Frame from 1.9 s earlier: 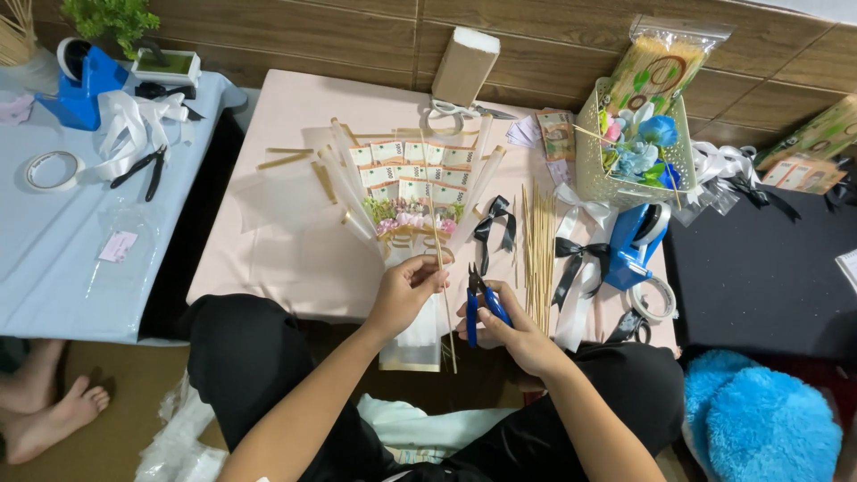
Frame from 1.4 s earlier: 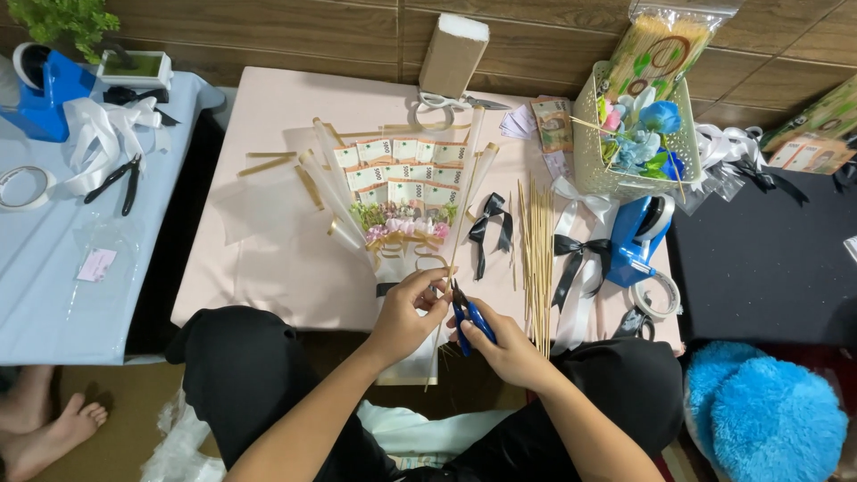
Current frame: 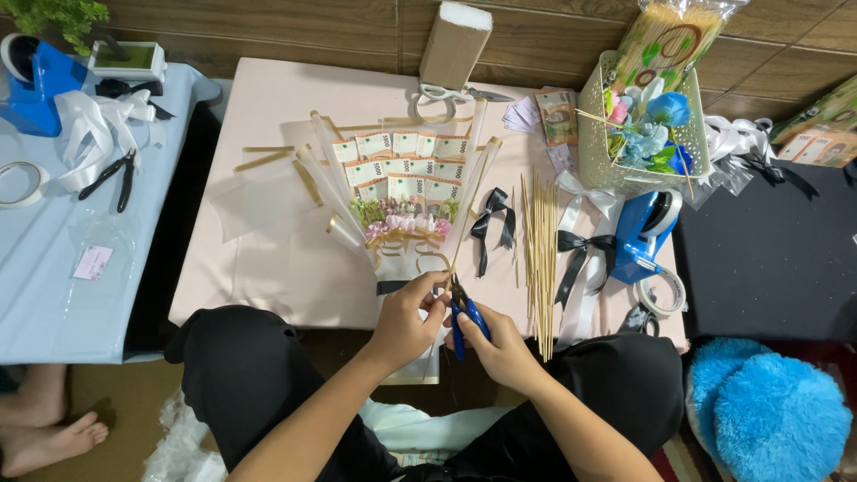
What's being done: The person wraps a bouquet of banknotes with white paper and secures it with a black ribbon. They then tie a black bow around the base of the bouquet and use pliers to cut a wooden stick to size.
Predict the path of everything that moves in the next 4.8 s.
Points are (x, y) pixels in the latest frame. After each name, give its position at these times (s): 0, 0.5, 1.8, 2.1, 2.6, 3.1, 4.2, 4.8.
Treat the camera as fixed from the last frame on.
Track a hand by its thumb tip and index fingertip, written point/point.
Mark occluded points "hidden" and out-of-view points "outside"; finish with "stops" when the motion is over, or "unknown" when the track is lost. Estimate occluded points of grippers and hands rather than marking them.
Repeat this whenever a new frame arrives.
blue-handled cutting pliers: (463, 313) (467, 317) (465, 311) (488, 294) (491, 286) (472, 304) (465, 321) (464, 324)
thin wooden skewer: (453, 261) (457, 265) (457, 266) (461, 278) (455, 277) (435, 260) (448, 250) (453, 254)
left hand: (445, 299)/(451, 277) (448, 299)/(455, 281) (447, 300)/(452, 283) (459, 306)/(463, 290) (458, 300)/(460, 280) (449, 289)/(448, 271) (445, 284)/(445, 267) (448, 285)/(450, 273)
right hand: (458, 316)/(449, 312) (455, 308)/(456, 337) (457, 299)/(458, 329) (479, 283)/(470, 304) (485, 286)/(468, 275) (448, 326)/(447, 309) (453, 326)/(447, 332) (454, 328)/(446, 330)

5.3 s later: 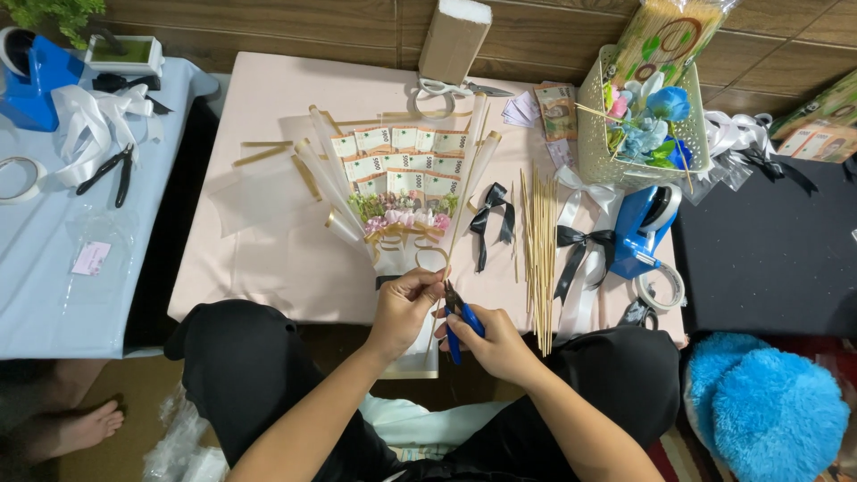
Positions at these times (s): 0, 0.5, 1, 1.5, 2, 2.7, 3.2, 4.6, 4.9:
blue-handled cutting pliers: (458, 316) (455, 319) (455, 317) (478, 295) (486, 279) (479, 280) stops
thin wooden skewer: (451, 249) (450, 249) (452, 247) (463, 270) (448, 258) (437, 241) (430, 246) (464, 276) (455, 271)
left hand: (444, 279)/(449, 280) (442, 281)/(447, 287) (437, 282)/(444, 291) (448, 289)/(455, 295) (445, 284)/(449, 266) (447, 279)/(444, 272) (443, 272)/(442, 272) (437, 269)/(440, 268) (432, 275)/(435, 264)
right hand: (444, 318)/(440, 324) (439, 312)/(438, 336) (448, 307)/(452, 340) (463, 283)/(455, 311) (484, 293)/(501, 275) (444, 306)/(451, 287) (452, 302)/(451, 295) (472, 304)/(471, 308) (464, 298)/(460, 291)

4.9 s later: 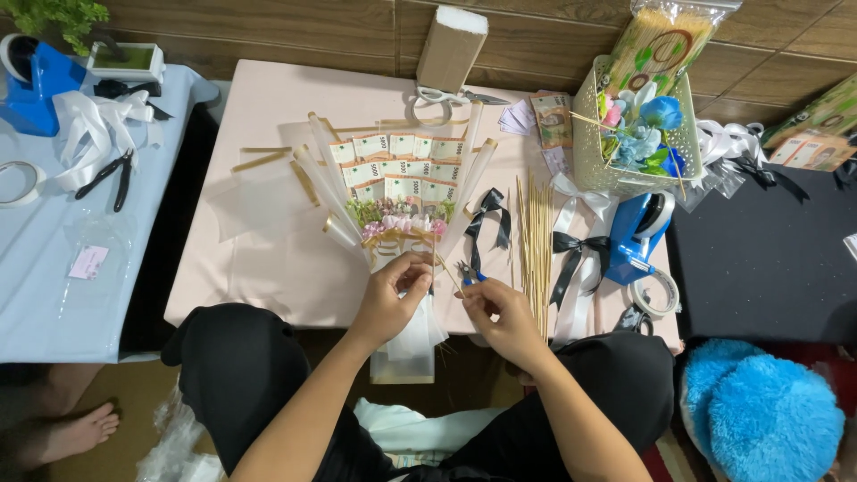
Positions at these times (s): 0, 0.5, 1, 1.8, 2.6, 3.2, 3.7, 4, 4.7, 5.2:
thin wooden skewer: (451, 274) (424, 265) (419, 261) (411, 259) (467, 284) (484, 297) (526, 282) (524, 283) (515, 315) (519, 303)
left hand: (429, 279)/(432, 267) (423, 264)/(422, 267) (430, 271)/(422, 277) (420, 270)/(415, 268) (458, 301)/(457, 281) (462, 293)/(460, 292) (448, 292)/(450, 291) (436, 277)/(437, 258) (437, 282)/(441, 285) (437, 277)/(435, 281)
right hand: (460, 301)/(457, 295) (456, 304)/(454, 305) (467, 296)/(458, 311) (533, 249)/(556, 231) (481, 280)/(482, 274) (472, 292)/(472, 292) (519, 270)/(516, 281) (510, 274)/(507, 284) (488, 298)/(486, 312) (498, 293)/(495, 298)

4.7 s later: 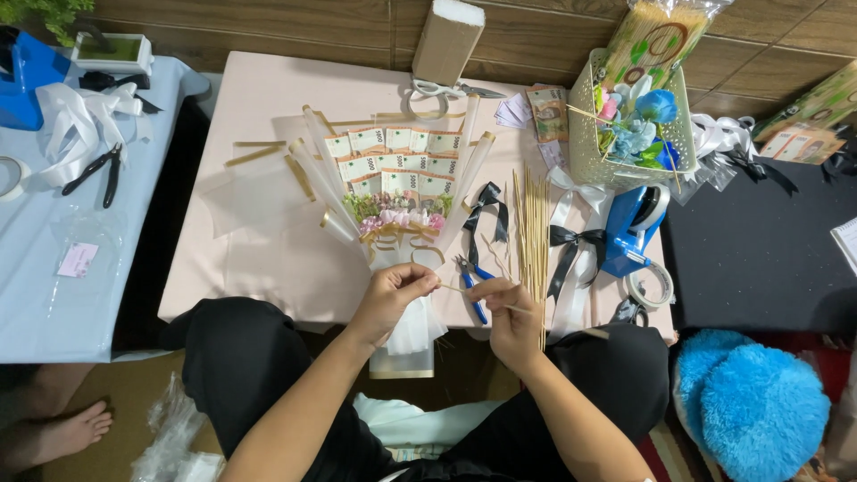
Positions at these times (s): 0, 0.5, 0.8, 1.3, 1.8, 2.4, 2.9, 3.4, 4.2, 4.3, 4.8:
thin wooden skewer: (516, 309) (520, 297) (496, 283) (546, 259) hidden hidden hidden hidden hidden hidden hidden
thin wooden skewer: hidden hidden hidden hidden hidden hidden hidden hidden (522, 246) (525, 245) (569, 215)
left hand: (438, 277)/(441, 280) (438, 273)/(436, 276) (431, 272)/(432, 280) (432, 273)/(432, 274) (440, 280)/(437, 275) (459, 312)/(451, 299) (449, 297)/(450, 287) (392, 261)/(390, 251) (329, 264)/(333, 258) (323, 259)/(329, 260) (331, 265)/(340, 262)
right hand: (490, 293)/(488, 306) (499, 288)/(496, 292) (487, 275)/(487, 284) (549, 240)/(553, 244) (499, 240)/(505, 236) (457, 305)/(457, 301) (447, 293)/(450, 292) (526, 254)/(524, 246) (522, 245)/(525, 242) (523, 244)/(525, 242) (564, 217)/(564, 215)

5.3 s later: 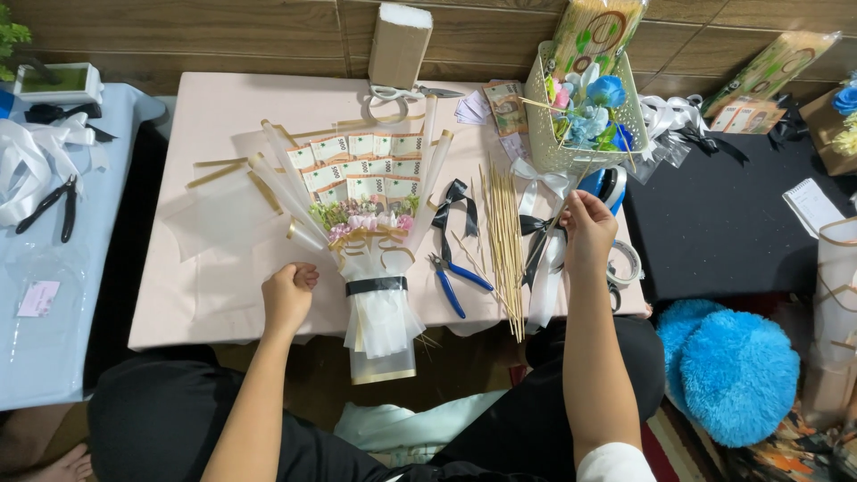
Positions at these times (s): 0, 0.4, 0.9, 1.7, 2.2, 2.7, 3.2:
thin wooden skewer: (564, 209) (567, 215) (536, 231) (526, 235) (520, 231) (508, 243) (473, 254)
left hand: (303, 271)/(313, 271) (316, 274)/(318, 264) (310, 268)/(319, 266) (323, 270)/(321, 268) (305, 268)/(310, 263) (311, 275)/(307, 276) (346, 269)/(351, 266)
right hand: (570, 195)/(571, 193) (576, 206)/(574, 205) (541, 222)/(539, 221) (531, 223)/(531, 222) (521, 227)/(521, 225) (509, 234)/(509, 232) (475, 248)/(470, 244)

